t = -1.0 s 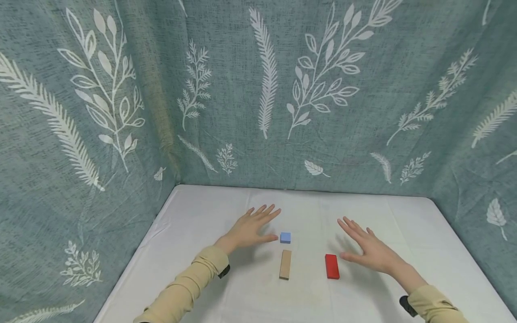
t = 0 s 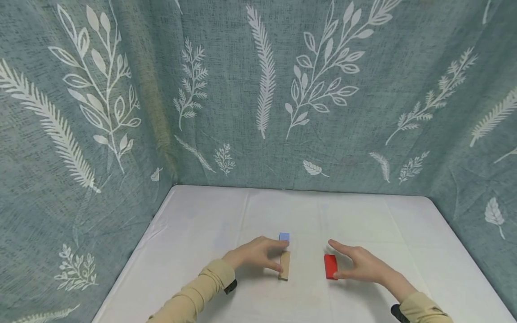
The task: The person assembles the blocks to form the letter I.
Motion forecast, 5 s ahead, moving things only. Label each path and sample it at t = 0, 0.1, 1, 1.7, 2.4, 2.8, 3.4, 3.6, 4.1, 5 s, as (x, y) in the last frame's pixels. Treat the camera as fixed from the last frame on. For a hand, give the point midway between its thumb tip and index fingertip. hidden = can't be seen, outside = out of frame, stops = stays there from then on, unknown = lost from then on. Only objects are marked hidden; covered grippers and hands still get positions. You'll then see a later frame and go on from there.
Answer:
red rectangular block: (330, 266) (330, 266) (330, 266) (331, 265) (331, 264) (331, 261) (329, 248) (327, 246) (322, 252) (317, 267)
right hand: (318, 255) (318, 256) (320, 264) (320, 263) (320, 261) (320, 258) (318, 245) (317, 243) (312, 249) (307, 264)

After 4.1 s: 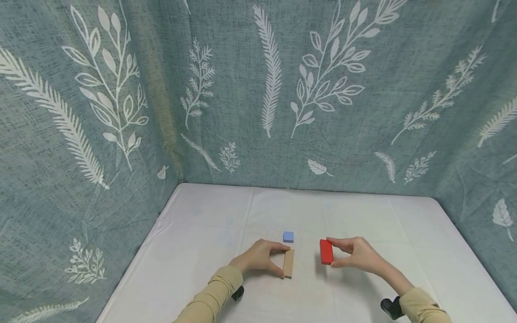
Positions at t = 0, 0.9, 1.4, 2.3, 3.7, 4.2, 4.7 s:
red rectangular block: (326, 251) (321, 266) (320, 270) stops
right hand: (316, 248) (312, 263) (310, 266) (309, 270) stops

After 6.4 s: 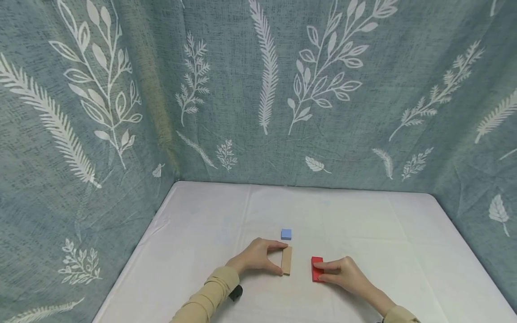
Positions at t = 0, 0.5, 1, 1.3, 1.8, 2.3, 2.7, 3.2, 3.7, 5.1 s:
long natural wood block: (286, 261) (287, 259) (287, 246) (286, 237) (286, 226) (291, 222) (298, 222) (308, 223) (316, 224) (316, 237)
left hand: (275, 256) (275, 254) (276, 241) (275, 234) (274, 222) (279, 219) (286, 219) (296, 221) (304, 220) (305, 234)

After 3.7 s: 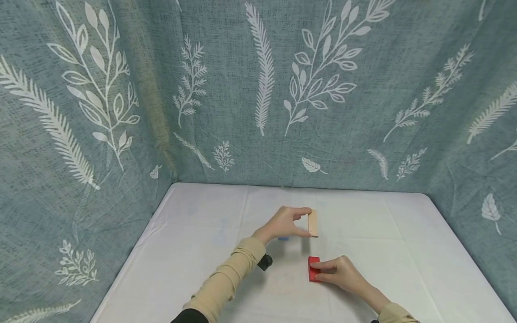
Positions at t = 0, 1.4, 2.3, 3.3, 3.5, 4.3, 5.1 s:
long natural wood block: (313, 223) (313, 237) (314, 243) stops
left hand: (301, 220) (302, 234) (302, 240) stops

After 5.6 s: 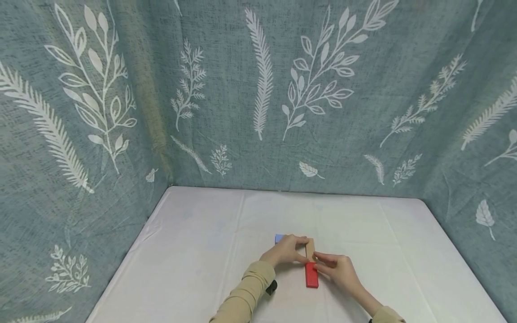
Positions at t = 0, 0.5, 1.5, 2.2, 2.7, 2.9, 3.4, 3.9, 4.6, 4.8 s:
left hand: (298, 248) (299, 248) (299, 247) (298, 245) (288, 235) (281, 232) (273, 231) (270, 236) stops

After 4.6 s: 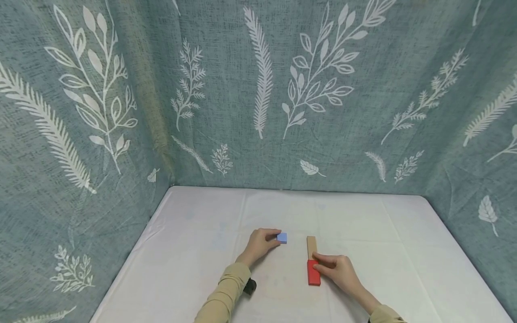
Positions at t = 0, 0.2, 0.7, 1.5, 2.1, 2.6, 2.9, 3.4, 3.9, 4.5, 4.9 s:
small blue square block: (282, 238) (282, 238) (282, 238) (282, 238) (286, 223) (290, 213) (299, 214) (307, 217) (311, 221) (310, 226) (310, 226)
left hand: (271, 234) (271, 234) (270, 234) (271, 234) (275, 220) (279, 210) (287, 211) (295, 214) (298, 218) stops

